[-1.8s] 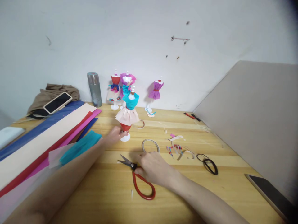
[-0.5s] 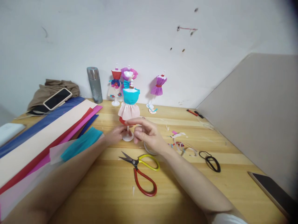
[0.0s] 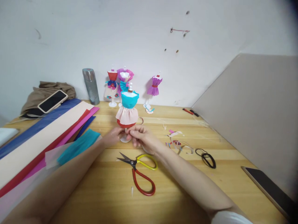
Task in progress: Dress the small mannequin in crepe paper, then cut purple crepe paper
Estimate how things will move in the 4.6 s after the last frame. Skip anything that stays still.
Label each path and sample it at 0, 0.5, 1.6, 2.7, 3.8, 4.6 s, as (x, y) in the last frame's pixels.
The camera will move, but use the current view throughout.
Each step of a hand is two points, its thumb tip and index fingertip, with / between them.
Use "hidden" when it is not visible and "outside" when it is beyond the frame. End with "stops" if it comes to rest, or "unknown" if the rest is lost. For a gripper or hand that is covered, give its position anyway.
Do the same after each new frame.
right hand: (127, 132)/(126, 134) (125, 141)/(128, 144) (136, 89)/(135, 91) (140, 120)/(138, 113) (140, 118)/(141, 115) (134, 119)/(134, 109)

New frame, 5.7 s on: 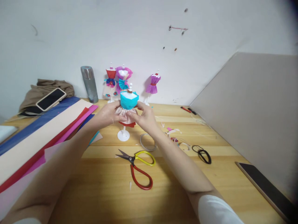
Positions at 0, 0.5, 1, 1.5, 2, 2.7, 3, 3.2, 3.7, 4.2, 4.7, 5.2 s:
left hand: (128, 119)/(128, 110) (127, 119)/(127, 108) (125, 121)/(127, 110) (118, 128)/(118, 126) (115, 109)/(117, 116) (118, 114)/(118, 116) (114, 107)/(116, 117) (121, 113)/(120, 119) (121, 114)/(121, 121) (121, 115)/(119, 119) (119, 115)/(118, 121) (119, 114)/(119, 119)
right hand: (128, 113)/(128, 108) (128, 115)/(127, 107) (134, 117)/(132, 112) (144, 115)/(142, 117) (133, 94)/(132, 82) (132, 90)/(132, 94) (132, 89)/(133, 93) (132, 89)/(133, 94) (132, 88)/(133, 93) (132, 88)/(132, 92) (124, 120)/(121, 122) (127, 116)/(125, 118)

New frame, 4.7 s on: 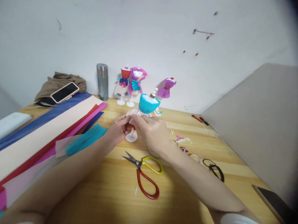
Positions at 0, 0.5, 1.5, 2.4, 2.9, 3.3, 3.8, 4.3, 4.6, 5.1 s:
left hand: (132, 116)/(130, 122) (131, 115)/(131, 120) (135, 118)/(132, 122) (133, 117)/(130, 122) (129, 115)/(128, 122) (139, 133)/(136, 133) (142, 136)/(140, 138) (143, 138)/(139, 141) stops
right hand: (138, 122)/(133, 124) (139, 118)/(137, 120) (157, 93)/(159, 84) (153, 89)/(152, 95) (158, 92)/(152, 92) (152, 120)/(152, 118) (154, 123)/(150, 116) (153, 124)/(150, 119) (155, 122)/(153, 118) (153, 123)/(154, 120)

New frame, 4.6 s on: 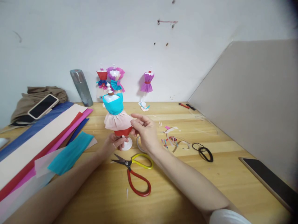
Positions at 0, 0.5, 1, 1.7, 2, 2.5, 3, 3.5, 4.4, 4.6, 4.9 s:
small mannequin in teal, pale pink and red paper dress: (118, 120) (118, 118) (119, 119) (121, 120) (119, 117) (113, 111) (114, 111) (109, 108) (124, 116) (125, 117) (127, 119)
scissors with red and yellow handles: (134, 169) (134, 169) (134, 169) (134, 169) (134, 169) (134, 169) (134, 169) (134, 166) (154, 137) stops
left hand: (129, 139)/(126, 143) (128, 138)/(126, 142) (128, 138)/(126, 142) (129, 138)/(127, 143) (128, 137)/(126, 143) (121, 131)/(126, 129) (116, 128)/(125, 135) (113, 126)/(120, 134) (121, 136)/(124, 146) (122, 137)/(123, 148) (122, 141)/(127, 146)
right hand: (131, 121)/(131, 117) (128, 122)/(132, 118) (128, 121)/(130, 120) (126, 125)/(130, 120) (128, 122)/(130, 120) (134, 177)/(136, 175) (133, 182)/(129, 168) (138, 169)/(129, 165) (164, 153)/(144, 138) (162, 154)/(144, 136) (160, 154)/(145, 136)

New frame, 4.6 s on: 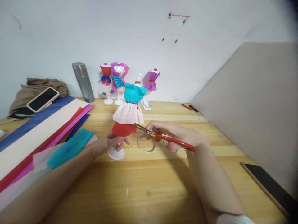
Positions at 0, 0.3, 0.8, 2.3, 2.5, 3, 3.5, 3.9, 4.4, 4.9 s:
small mannequin in teal, pale pink and red paper dress: (128, 115) (130, 117) (131, 119) hidden (131, 119) (130, 119) (130, 118) (129, 119) (131, 120) (131, 120)
right hand: (169, 157)/(148, 136) (167, 157)/(149, 137) (167, 157)/(151, 138) (164, 153)/(154, 139) (164, 154)/(155, 140) (168, 158)/(156, 140) (170, 162)/(157, 142) (170, 156)/(158, 142) (166, 152)/(154, 142) (167, 155)/(155, 143)

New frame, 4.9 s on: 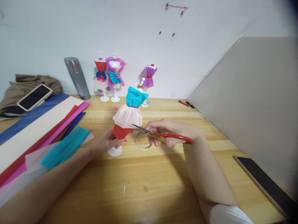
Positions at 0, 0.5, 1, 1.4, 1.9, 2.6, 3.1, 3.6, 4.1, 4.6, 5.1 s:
left hand: (126, 139)/(124, 143) (127, 140)/(124, 143) (125, 141)/(124, 142) (124, 140)/(121, 142) (127, 139)/(126, 142) (127, 142)/(126, 146) (126, 142)/(127, 146) (127, 142)/(121, 149) (128, 142)/(124, 147) (129, 143)/(120, 148) (128, 144)/(127, 146)
right hand: (163, 152)/(152, 140) (161, 154)/(150, 140) (157, 152)/(150, 140) (154, 150)/(152, 138) (159, 150)/(153, 140) (160, 151)/(151, 139) (161, 153)/(152, 139) (160, 153)/(150, 138) (156, 150)/(150, 140) (164, 154)/(152, 140) (161, 154)/(152, 141)

